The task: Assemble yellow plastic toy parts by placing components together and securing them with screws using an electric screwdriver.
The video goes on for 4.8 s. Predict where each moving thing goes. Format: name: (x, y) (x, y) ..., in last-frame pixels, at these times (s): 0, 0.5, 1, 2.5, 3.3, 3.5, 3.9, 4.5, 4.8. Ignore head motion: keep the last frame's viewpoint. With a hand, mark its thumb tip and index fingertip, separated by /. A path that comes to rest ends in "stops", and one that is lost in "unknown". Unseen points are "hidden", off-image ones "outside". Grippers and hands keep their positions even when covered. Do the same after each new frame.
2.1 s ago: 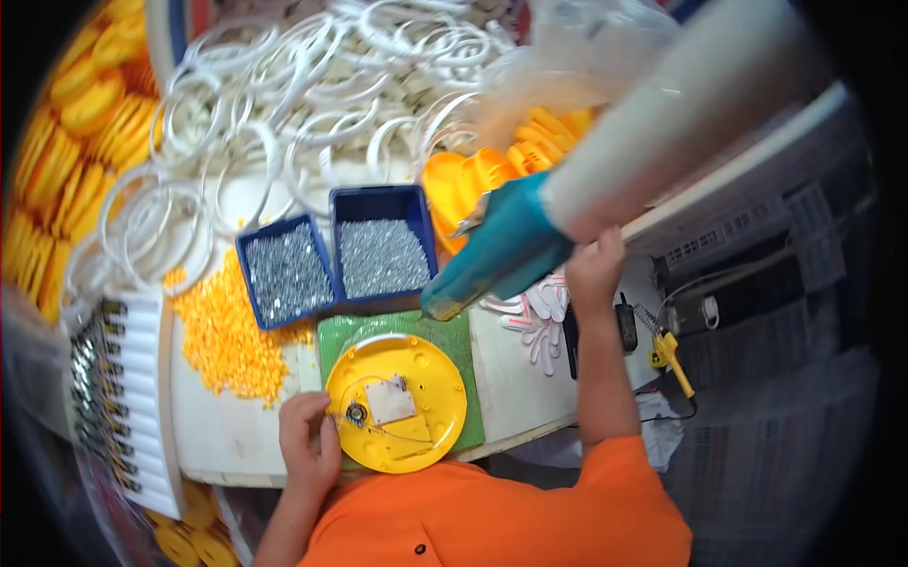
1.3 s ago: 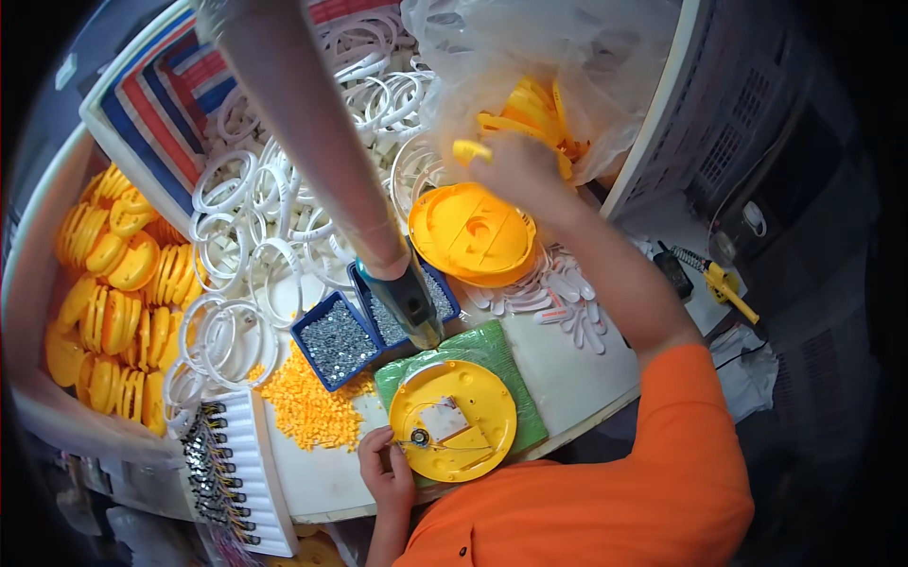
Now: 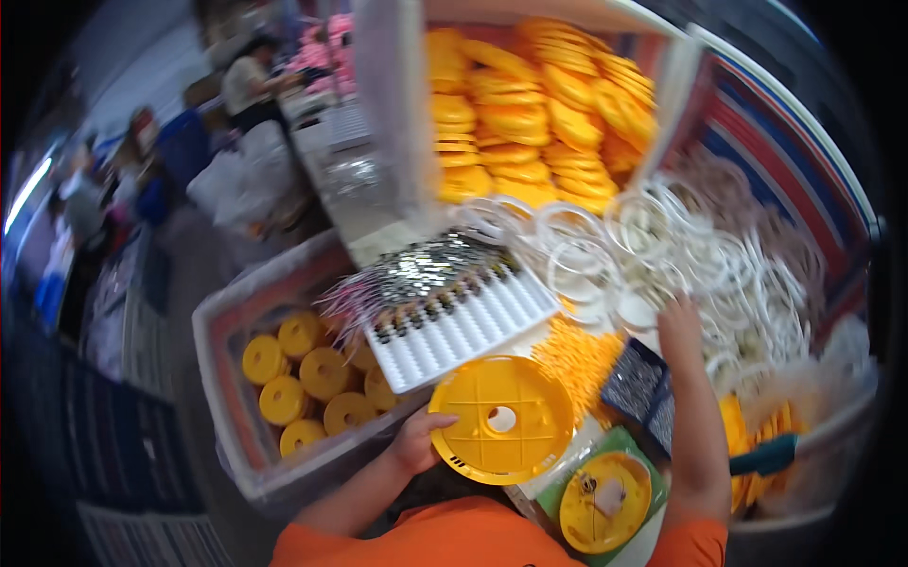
yellow toy base with battery compartment: (606, 502) (606, 502) (606, 502) (606, 502) hidden hidden hidden (580, 477) (592, 481)
yellow round cover with center hole: (501, 420) (502, 399) (553, 453) (597, 456) (618, 459) (610, 481) (639, 503) (608, 504) (606, 500)
white plastic ring: hidden (624, 370) (565, 458) (596, 456) (620, 460) (610, 483) (639, 504) hidden hidden
left hand: (451, 417)/(471, 392) (440, 377)/(484, 366) (517, 443)/(525, 410) (560, 419)/(558, 415) (591, 407)/(587, 414) (592, 430)/(579, 432) (612, 450)/(606, 443) (570, 470)/(581, 455) (568, 470)/(580, 457)
right hand: (663, 321)/(663, 318) (680, 299)/(672, 290) (632, 463)/(633, 449) (613, 504)/(606, 491) (614, 523)/(619, 495) (657, 507)/(646, 483) (669, 512)/(649, 499) (603, 519)/(628, 499) (598, 517)/(621, 497)

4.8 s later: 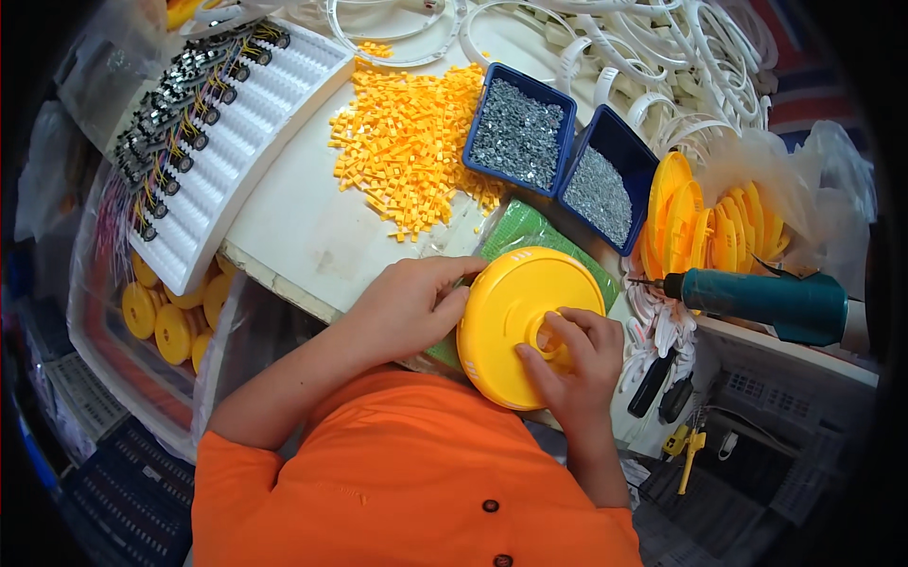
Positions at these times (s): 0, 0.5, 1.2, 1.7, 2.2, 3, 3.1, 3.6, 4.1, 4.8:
yellow toy base with battery compartment: (501, 304) (534, 313) (586, 327) (531, 307) (540, 311) stops
yellow round cover with center hole: (533, 327) (532, 328) (571, 371) hidden hidden hidden hidden hidden hidden hidden
left hand: (461, 292)/(477, 266) (505, 305)/(500, 267) (489, 339)/(571, 287) (459, 339)/(491, 336) (561, 242)/(586, 226) (586, 189)/(586, 181) (587, 195)/(588, 185) (518, 285)/(518, 275) (499, 328)/(506, 318) (590, 191)/(593, 182)
right hand: (530, 352)/(554, 321) (528, 352)/(549, 327) (608, 398)/(633, 343) (554, 372)/(565, 360) (606, 208)/(611, 208) (610, 217)/(615, 207) (609, 214)/(614, 208) (617, 281)/(623, 276) (594, 315)/(600, 307) (614, 209)/(618, 201)

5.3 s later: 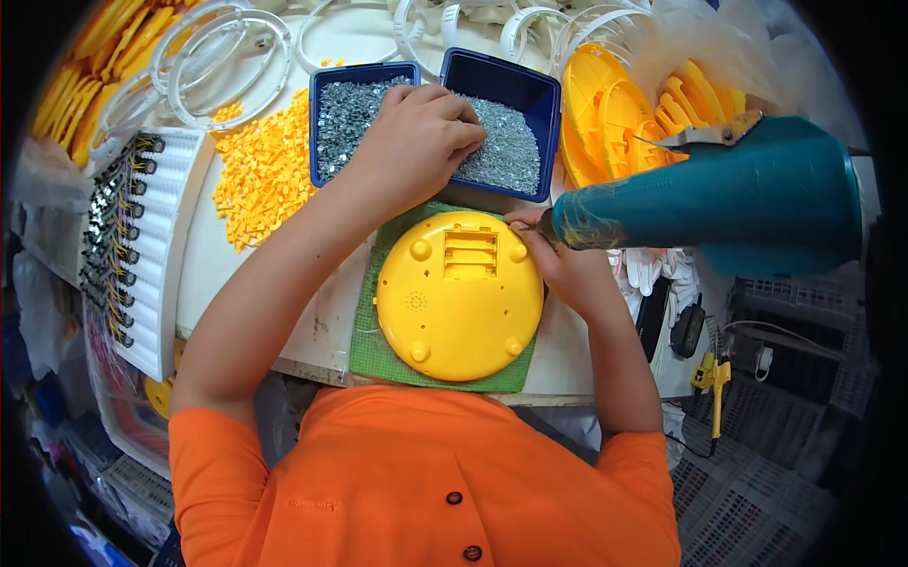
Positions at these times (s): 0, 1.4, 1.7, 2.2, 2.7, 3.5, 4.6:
left hand: (469, 146)/(474, 137) (463, 153)/(472, 139) (440, 130)/(440, 122) (363, 178)/(359, 168) (348, 261)/(351, 259) (363, 293)/(370, 270) (412, 204)/(419, 190)
right hand: (526, 231)/(521, 221) (553, 194)/(556, 184) (559, 311)/(559, 299) (540, 308)/(543, 300) (539, 303)/(540, 294) (499, 151)/(504, 142) (573, 316)/(574, 297)

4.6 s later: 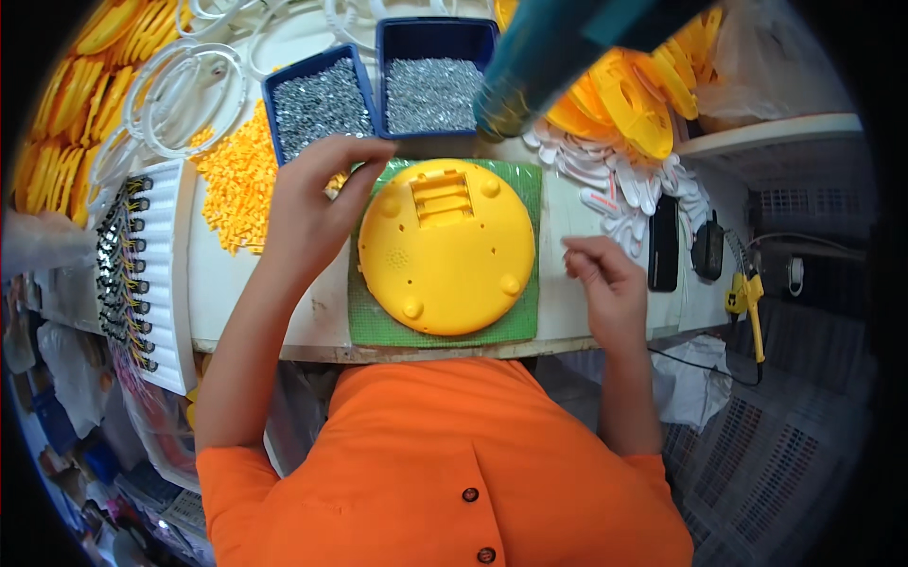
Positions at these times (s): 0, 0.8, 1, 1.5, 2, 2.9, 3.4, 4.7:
yellow toy base with battery compartment: (445, 247) (445, 247) (445, 247) (445, 247) (445, 247) (464, 260) (463, 262) (488, 256)
teal electric screwdriver: (567, 50) (567, 50) (567, 50) (567, 50) (567, 50) (633, 218) (614, 221) (541, 327)
left hand: (376, 168)/(380, 154) (416, 335)/(417, 329) (411, 333)/(405, 327) (411, 338)/(405, 333) (424, 336)/(421, 310) (496, 202)/(470, 177) (494, 202)/(469, 176) (513, 206)/(481, 181)
right hand: (574, 249)/(571, 229) (513, 328)/(513, 317) (509, 318)/(514, 308) (512, 316)/(526, 299) (559, 237)/(566, 213) (692, 211)/(535, 145) (664, 236)/(504, 175) (425, 340)/(394, 312)

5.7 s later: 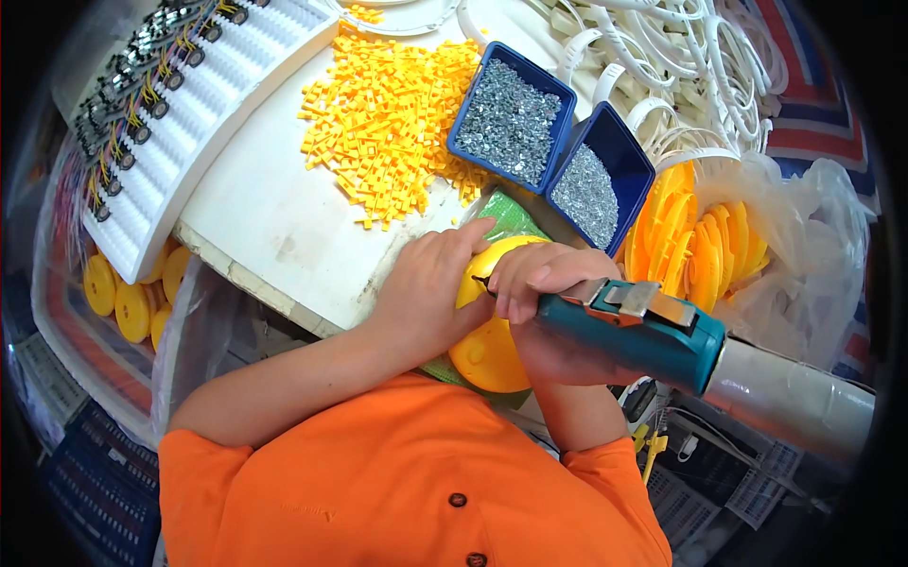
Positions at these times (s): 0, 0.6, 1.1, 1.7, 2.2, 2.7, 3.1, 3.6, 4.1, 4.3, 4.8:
yellow toy base with battery compartment: (504, 315) (497, 315) (496, 319) (487, 315) (478, 301) (479, 302) (492, 298) (493, 292) (506, 303) stops
teal electric screwdriver: (624, 330) (646, 267) (689, 329) (671, 338) (622, 384) (644, 399) (648, 453) (602, 457) (622, 462) (573, 471) (641, 459)
left hand: (487, 298)/(489, 223) (528, 270)/(535, 223) (557, 292)/(569, 261) (560, 312)/(557, 272) (548, 362)/(559, 331) (550, 367)/(557, 331) (523, 368)/(547, 337) (500, 371)/(530, 341) (450, 356)/(499, 330) unknown
right hand: (681, 364)/(560, 266) (702, 300)/(614, 217) (715, 376)/(695, 276) (693, 379)/(668, 280) (656, 411)/(632, 346) (660, 426)/(629, 356) (661, 475)/(646, 400) (616, 464)/(583, 417) (649, 477)/(595, 401) (582, 472)/(515, 404) (660, 474)/(614, 397)

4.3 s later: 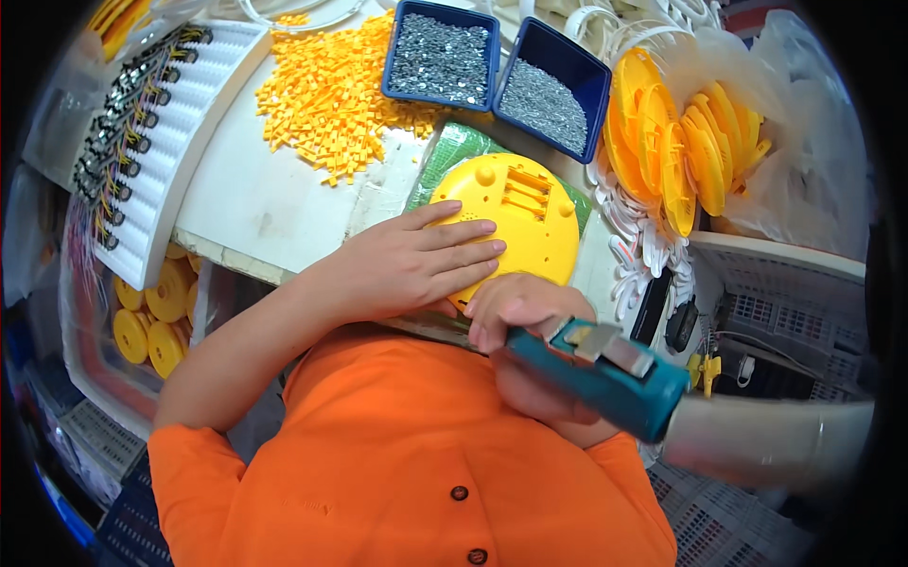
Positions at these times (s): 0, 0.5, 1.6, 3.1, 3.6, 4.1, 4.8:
yellow toy base with battery compartment: (504, 237) (504, 236) (541, 209) (87, 362) (151, 274) hidden hidden
yellow round cover with center hole: hidden hidden (531, 245) (76, 358) (149, 274) hidden hidden
white plastic ring: hidden hidden (566, 234) hidden (145, 269) hidden hidden
teal electric screwdriver: (589, 376) (666, 334) (737, 131) stops
right hand: (599, 372)/(498, 305) (702, 358)/(599, 254) (780, 226)/(724, 122) (450, 255)/(437, 253) (374, 267)/(368, 266) (394, 244)/(388, 239) (389, 248)/(385, 241)

